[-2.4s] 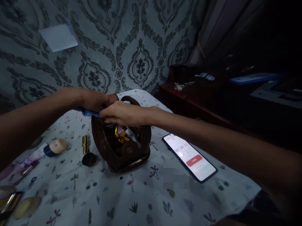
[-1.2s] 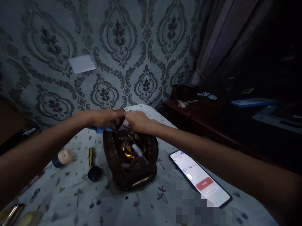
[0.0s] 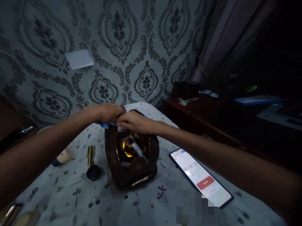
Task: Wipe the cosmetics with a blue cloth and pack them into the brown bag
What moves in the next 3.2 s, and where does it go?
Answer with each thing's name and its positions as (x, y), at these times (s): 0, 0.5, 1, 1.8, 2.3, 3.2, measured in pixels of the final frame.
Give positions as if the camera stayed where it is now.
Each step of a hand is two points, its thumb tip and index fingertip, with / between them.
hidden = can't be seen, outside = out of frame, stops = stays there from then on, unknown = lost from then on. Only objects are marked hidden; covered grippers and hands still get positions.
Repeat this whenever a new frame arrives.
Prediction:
blue cloth: (106, 125) (102, 124) (103, 126) (103, 128) (104, 129) (106, 144)
left hand: (116, 121)/(118, 122) (117, 122)/(119, 125) (119, 122)/(120, 126) (119, 125)/(123, 127) (120, 123)/(124, 125) (120, 134)/(121, 125)
right hand: (118, 125)/(117, 129) (121, 130)/(120, 132) (124, 127)/(119, 131) (125, 128)/(124, 125) (125, 130)/(122, 126) (121, 127)/(117, 122)

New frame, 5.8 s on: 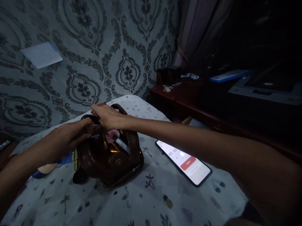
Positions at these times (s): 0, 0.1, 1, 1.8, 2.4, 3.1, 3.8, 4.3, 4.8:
blue cloth: (65, 159) (65, 158) (71, 159) (70, 160) (71, 160) (74, 160) (73, 162) (72, 162) (70, 161)
brown leather bag: (111, 152) (111, 153) (111, 150) (109, 149) (107, 151) (105, 150) (100, 147) (98, 146) (103, 147)
slim white cosmetic tube: (122, 145) (122, 145) (122, 145) (122, 145) (118, 143) (110, 139) (117, 138) (120, 143) (116, 143)
right hand: (103, 120)/(94, 117) (104, 120)/(95, 117) (111, 124)/(111, 122) (117, 127)/(119, 128) (107, 139)/(110, 137) (100, 133)/(100, 136) (113, 130)/(110, 136) (118, 135)/(116, 141) (108, 133)/(110, 137)

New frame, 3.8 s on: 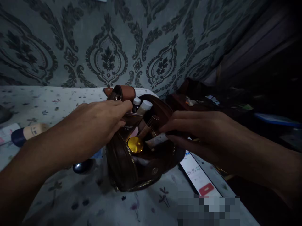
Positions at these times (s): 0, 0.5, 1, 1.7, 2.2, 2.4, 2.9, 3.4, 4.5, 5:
blue cloth: (97, 155) (98, 155) (95, 153) (99, 150) (98, 150) (97, 149) (99, 143) (86, 140) (97, 128) (97, 137)
brown leather bag: (141, 148) (139, 145) (141, 146) (147, 151) (146, 150) (147, 151) (150, 155) (149, 154) (145, 150) (147, 152)
flat pink-brown makeup palette: (131, 123) (131, 123) (133, 125) (133, 122) (133, 120) (133, 120) (133, 119) (131, 119) (132, 114) (133, 118)
slim white cosmetic tube: (157, 141) (147, 143) (154, 146) (161, 148) (161, 148) (161, 148) hidden hidden hidden hidden
left hand: (127, 121)/(127, 120) (127, 119)/(126, 122) (132, 122)/(130, 118) (132, 118)/(132, 113) (131, 123)/(134, 110) (133, 125)/(133, 114) (135, 131)/(139, 110) (121, 109)/(117, 107) (131, 108)/(126, 107) (125, 117)/(126, 110)
right hand: (168, 132)/(155, 136) (156, 136)/(150, 141) (154, 132)/(152, 136) (141, 118)/(140, 121) (143, 122)/(137, 120) (142, 124)/(143, 122) (143, 128)/(137, 121) (137, 129)/(131, 116) (138, 123)/(135, 113) (139, 127)/(132, 117)

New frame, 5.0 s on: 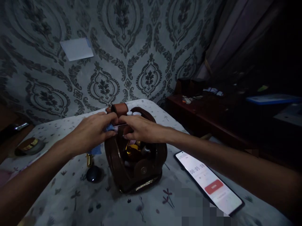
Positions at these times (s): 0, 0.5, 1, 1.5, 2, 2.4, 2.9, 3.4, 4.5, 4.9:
blue cloth: (97, 148) (94, 149) (85, 155) (84, 174) (83, 182) (83, 188) (82, 193) (78, 197) (59, 208) (57, 168)
beige bottle with navy cap: hidden hidden (57, 156) (57, 156) (57, 156) (57, 156) (57, 156) (57, 156) (57, 156) (62, 160)
round black-lidded jar: (94, 174) (94, 174) (94, 174) (94, 174) (94, 174) (94, 174) (94, 174) (94, 174) (90, 175) (85, 183)
flat pink-brown makeup palette: (121, 130) (120, 132) (122, 135) (124, 135) (121, 129) (120, 127) (121, 127) (122, 126) (127, 127) (127, 127)
left hand: (115, 131)/(115, 125) (111, 129)/(114, 123) (101, 136)/(102, 133) (99, 152)/(99, 149) (98, 160)/(100, 158) (100, 167)/(101, 165) (100, 170)/(101, 170) (96, 172)/(98, 171) (64, 177)/(70, 172) (60, 152)/(55, 145)
right hand: (127, 136)/(120, 129) (126, 139)/(115, 125) (128, 141)/(114, 129) (130, 144)/(117, 133) (128, 133)/(121, 130) (126, 133)/(119, 127) (128, 136)/(119, 122) (128, 131)/(121, 120) (89, 192)/(85, 169) (88, 192)/(79, 177)

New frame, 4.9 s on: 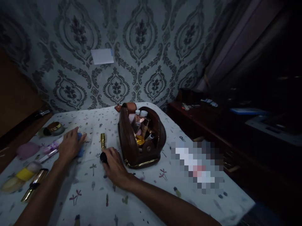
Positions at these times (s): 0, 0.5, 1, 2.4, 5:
blue cloth: (80, 146) (84, 143) (92, 154) (92, 184) (89, 162)
beige bottle with navy cap: (83, 141) (89, 145) (97, 149) (104, 159) (98, 164)
left hand: (84, 134)/(79, 128) (89, 140)/(85, 134) (101, 149)/(97, 143) (81, 150)/(95, 147) (86, 149)/(95, 146)
right hand: (105, 164)/(99, 152) (103, 165)/(100, 151) (97, 168)/(99, 146) (96, 167)/(105, 148) (95, 173)/(100, 155)

